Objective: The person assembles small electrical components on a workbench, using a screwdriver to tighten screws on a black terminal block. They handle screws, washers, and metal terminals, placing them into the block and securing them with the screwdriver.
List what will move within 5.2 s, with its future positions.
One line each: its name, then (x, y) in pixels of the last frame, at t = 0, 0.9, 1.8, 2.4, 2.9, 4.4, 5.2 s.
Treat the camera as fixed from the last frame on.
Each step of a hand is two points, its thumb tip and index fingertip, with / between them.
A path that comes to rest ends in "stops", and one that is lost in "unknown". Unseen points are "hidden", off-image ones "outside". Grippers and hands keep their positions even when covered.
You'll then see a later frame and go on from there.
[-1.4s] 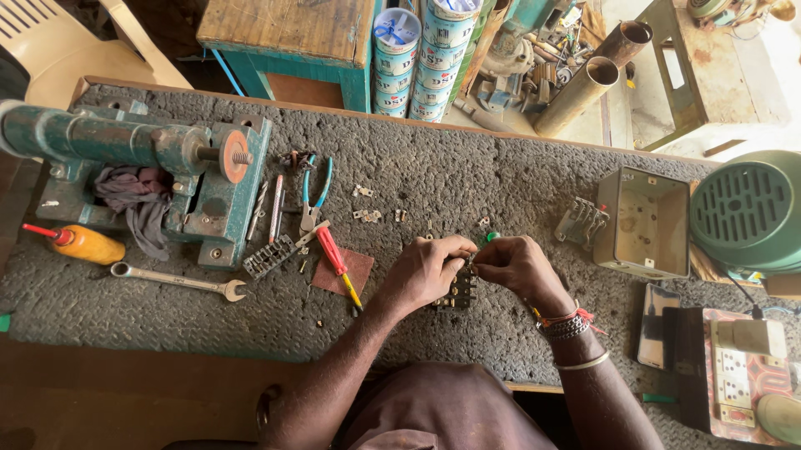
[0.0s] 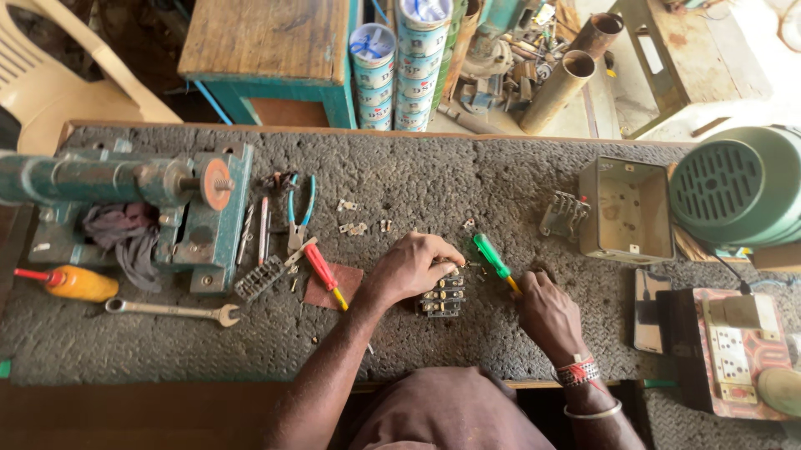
green-handled screwdriver with yellow shaft: (507, 278) (549, 281) (541, 269) (518, 257) (518, 253) (514, 257) (592, 230)
left hand: (455, 267)/(462, 262) (458, 270)/(466, 265) (460, 269)/(465, 267) (470, 277)/(475, 263) (480, 270)/(485, 262) (481, 271)/(482, 265) (432, 320)/(451, 266)
right hand: (514, 288)/(527, 289) (502, 272)/(518, 266) (496, 263)/(509, 256) (479, 259)/(491, 258) (488, 269)/(478, 250) (468, 279)/(473, 254) (559, 255)/(539, 253)

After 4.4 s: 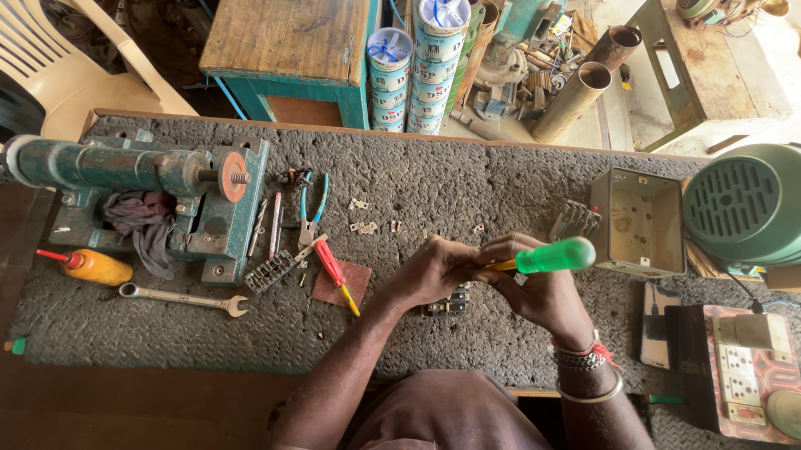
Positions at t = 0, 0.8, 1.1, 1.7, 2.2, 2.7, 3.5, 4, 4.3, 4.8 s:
green-handled screwdriver with yellow shaft: (524, 262) (605, 239) (556, 275) (568, 299) (573, 382) (555, 388) (554, 388) (553, 394) (557, 382) (504, 255)
black terminal block: (447, 297) (447, 294) (430, 297) (429, 296) (431, 295) (430, 295) (431, 294) (430, 287) (433, 286) hidden
left hand: (489, 275)/(491, 269) (438, 323)/(459, 270) (407, 317)/(457, 283) (443, 330)/(432, 298) (435, 325)/(431, 301) (434, 324)/(427, 300) (434, 320)/(427, 297) (443, 324)/(427, 301) (434, 311)/(427, 295) (430, 316)/(427, 297)
right hand: (476, 282)/(483, 258) (569, 262)/(549, 259) (534, 293)/(516, 289) (532, 312)/(511, 311) (522, 366)/(513, 350) (499, 366)/(500, 344) (500, 365)/(501, 344) (496, 365)/(500, 345) (510, 356)/(511, 338) (493, 288)/(494, 274)

